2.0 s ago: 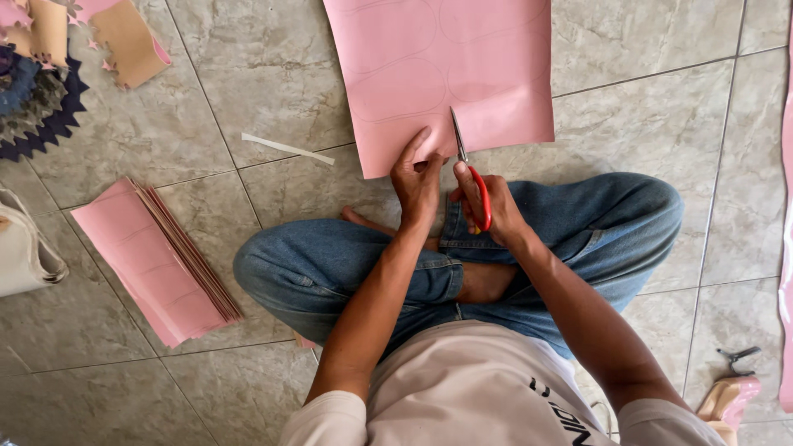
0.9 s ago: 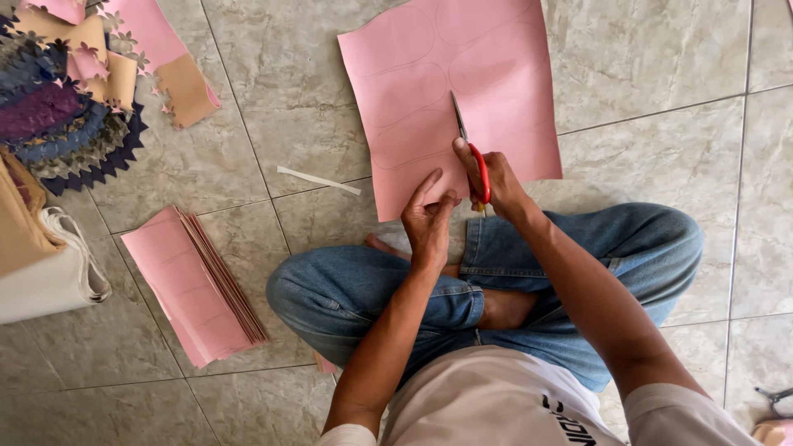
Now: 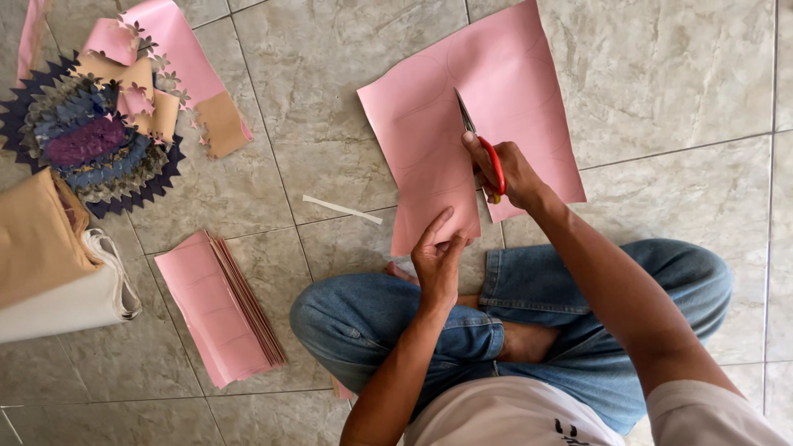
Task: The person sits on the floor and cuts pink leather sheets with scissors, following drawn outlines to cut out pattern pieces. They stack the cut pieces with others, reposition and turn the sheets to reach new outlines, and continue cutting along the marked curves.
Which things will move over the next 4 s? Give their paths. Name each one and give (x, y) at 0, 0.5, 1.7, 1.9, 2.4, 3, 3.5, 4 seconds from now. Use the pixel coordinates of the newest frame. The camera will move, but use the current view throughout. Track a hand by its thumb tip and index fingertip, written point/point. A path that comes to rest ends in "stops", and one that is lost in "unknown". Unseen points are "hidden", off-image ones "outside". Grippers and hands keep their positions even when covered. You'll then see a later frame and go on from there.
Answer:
red and yellow scissors: (481, 149) (471, 131) (508, 89) (557, 90) (571, 97) (584, 171) (539, 263) (512, 165)
small pink leather sheet: (468, 124) (464, 126) (497, 142) (504, 123) (508, 119) (516, 193) (484, 335) (193, 289)
left hand: (464, 230)/(451, 209) (459, 235)/(447, 213) (541, 281)/(529, 232) (503, 232)/(501, 213) (513, 189)/(478, 157) (472, 221)/(479, 190) (394, 328)/(403, 303) (196, 347)/(193, 337)
right hand: (466, 131)/(481, 181) (456, 116)/(476, 163) (501, 111)/(511, 110) (531, 120)/(552, 104) (560, 122)/(583, 121) (560, 201)/(570, 193) (546, 293)/(536, 278) (508, 196)/(511, 190)

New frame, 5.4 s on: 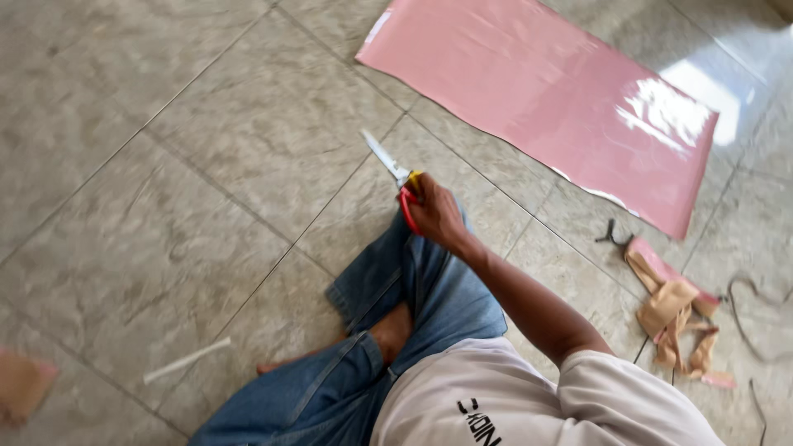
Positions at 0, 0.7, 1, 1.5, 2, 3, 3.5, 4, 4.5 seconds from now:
red and yellow scissors: (404, 181) (469, 121) (422, 183) (478, 170) (376, 163) (326, 293) (319, 286) (313, 285) (284, 262)
large pink leather sheet: (545, 93) (546, 92) (474, 114) (441, 105) (356, 94) (332, 148) (333, 156) (330, 160) (327, 160)
left hand: (358, 336)/(353, 317) (261, 316)/(239, 300) (311, 276)/(294, 262) (296, 193)/(279, 167) (316, 288)/(286, 263) (300, 277)/(287, 268) (300, 283)/(292, 276) (302, 295)/(294, 287) (301, 303)/(293, 296)
right hand: (401, 195)/(414, 189) (464, 120)/(491, 111) (426, 193)/(425, 173) (467, 178)/(484, 178) (367, 172)/(373, 175) (312, 284)/(331, 318) (308, 283)/(331, 316) (297, 277)/(320, 309) (271, 257)/(305, 289)

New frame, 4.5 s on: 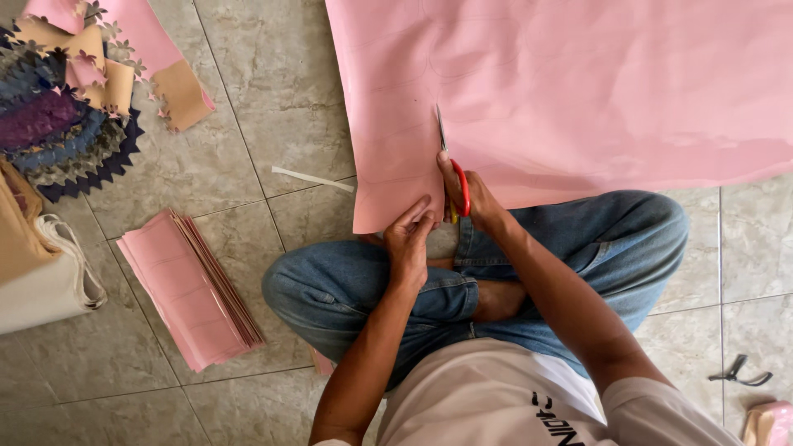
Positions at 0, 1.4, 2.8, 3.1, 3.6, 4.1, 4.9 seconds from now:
red and yellow scissors: (450, 168) (436, 98) (422, 36) (451, 62) (479, 151) (507, 137) (515, 140)
large pink leather sheet: (582, 87) (575, 65) (582, 53) (554, 71) stops
stack of pink leather pieces: (190, 289) (190, 289) (190, 289) (190, 289) (190, 289) (190, 289) (174, 284)
pink leather strip: hidden hidden (368, 114) (269, 132) (237, 236) (254, 247) (254, 247)
left hand: (431, 211)/(427, 196) (427, 211)/(388, 181) (410, 220)/(376, 193) (271, 192)/(245, 177) (304, 294)/(286, 283) (269, 325)/(254, 326) (221, 278)/(199, 282)
right hand: (443, 156)/(447, 207) (425, 87)/(437, 139) (410, 19)/(423, 70) (438, 52)/(443, 88) (467, 144)/(474, 173) (492, 155)/(517, 144) (498, 156)/(527, 147)

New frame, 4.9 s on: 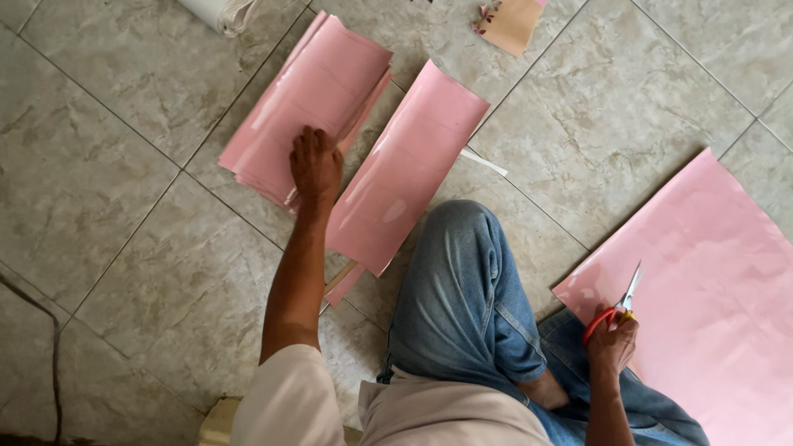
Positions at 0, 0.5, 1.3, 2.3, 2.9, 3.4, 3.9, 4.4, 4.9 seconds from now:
red and yellow scissors: (621, 308) (617, 310) (613, 308) (609, 299) (608, 301) (606, 302) (604, 302) (604, 301) (658, 331)
large pink leather sheet: (712, 310) (712, 310) (712, 310) (712, 310) (712, 310) (712, 310) (712, 310) (712, 310) (759, 342)
stack of pink leather pieces: (307, 111) (303, 110) (303, 110) (303, 108) (326, 65) (326, 65) (324, 62) (332, 51) (332, 51)
pink leather strip: (406, 167) (397, 141) (397, 138) (397, 138) (399, 135) (413, 104) stops
thin white strip: (484, 162) (484, 162) (497, 157) (339, 311) stops
left hand: (335, 150)/(320, 132) (408, 185)/(402, 152) (488, 148)/(490, 140) (272, 179)/(258, 175) (385, 181)/(376, 150) (425, 157)/(419, 122) (298, 125)/(257, 131) (387, 162)/(377, 128) (393, 167)/(393, 139)
right hand: (601, 305)/(618, 319) (598, 307)/(616, 316) (593, 307)/(615, 312) (588, 303)/(610, 305) (588, 304)/(608, 307) (589, 305)/(607, 309) (588, 307)/(608, 309) (590, 306)/(608, 310) (643, 320)/(657, 335)

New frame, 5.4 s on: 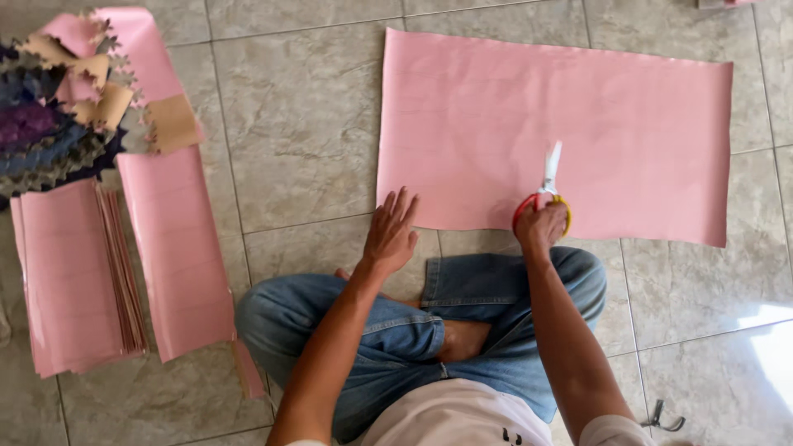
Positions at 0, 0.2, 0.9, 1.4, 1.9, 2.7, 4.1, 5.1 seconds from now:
red and yellow scissors: (546, 193) (540, 195) (422, 245) (415, 248) (412, 237) (396, 217) (352, 156) (334, 127)
large pink leather sheet: (555, 139) (557, 130) (483, 105) (464, 122) (456, 126) (444, 132) (419, 110) (417, 107)
left hand: (414, 232)/(409, 196) (403, 238)/(395, 203) (367, 223)/(349, 199) (391, 213)/(382, 201) (388, 223)/(381, 212) (381, 238)/(376, 226) (371, 247)/(365, 236) (371, 254)/(364, 242)
right hand: (533, 191)/(556, 195) (529, 193)/(555, 193) (416, 232)/(411, 266) (408, 237)/(410, 268) (405, 231)/(407, 265) (388, 208)/(401, 246) (338, 147)/(365, 186) (319, 116)/(356, 148)

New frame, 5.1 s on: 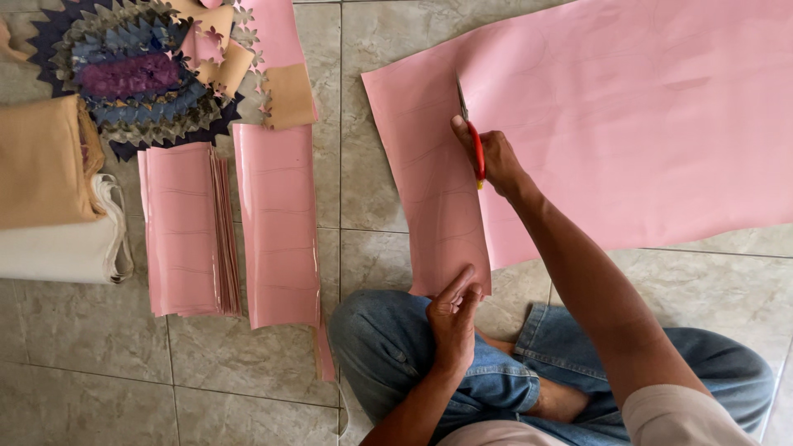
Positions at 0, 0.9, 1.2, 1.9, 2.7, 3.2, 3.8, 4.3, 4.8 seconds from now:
red and yellow scissors: (471, 134) (465, 116) (423, 25) (363, 137) (321, 116) (399, 155) (542, 215) (550, 286) (538, 288)
large pink leather sheet: (595, 136) (599, 121) (599, 121) (599, 121) (599, 121) (599, 121) (628, 119) (679, 161) (666, 184)
pink leather strip: (431, 180) (442, 198) (367, 204) (281, 209) (291, 204) (291, 214) (277, 223) stops
left hand: (478, 289)/(471, 269) (478, 308)/(454, 270) (377, 316)/(358, 288) (310, 301)/(295, 286) (314, 299)/(299, 285) (313, 311)/(281, 303) (315, 297)/(297, 281) (534, 249)/(516, 216) (521, 234)/(514, 217)
right hand: (456, 118)/(490, 162) (452, 132)/(456, 138) (404, 67)/(412, 80) (354, 146)/(396, 146) (319, 137)/(331, 133) (393, 169)/(407, 169) (536, 224)/(547, 223) (558, 278)/(526, 299) (540, 281)/(517, 300)

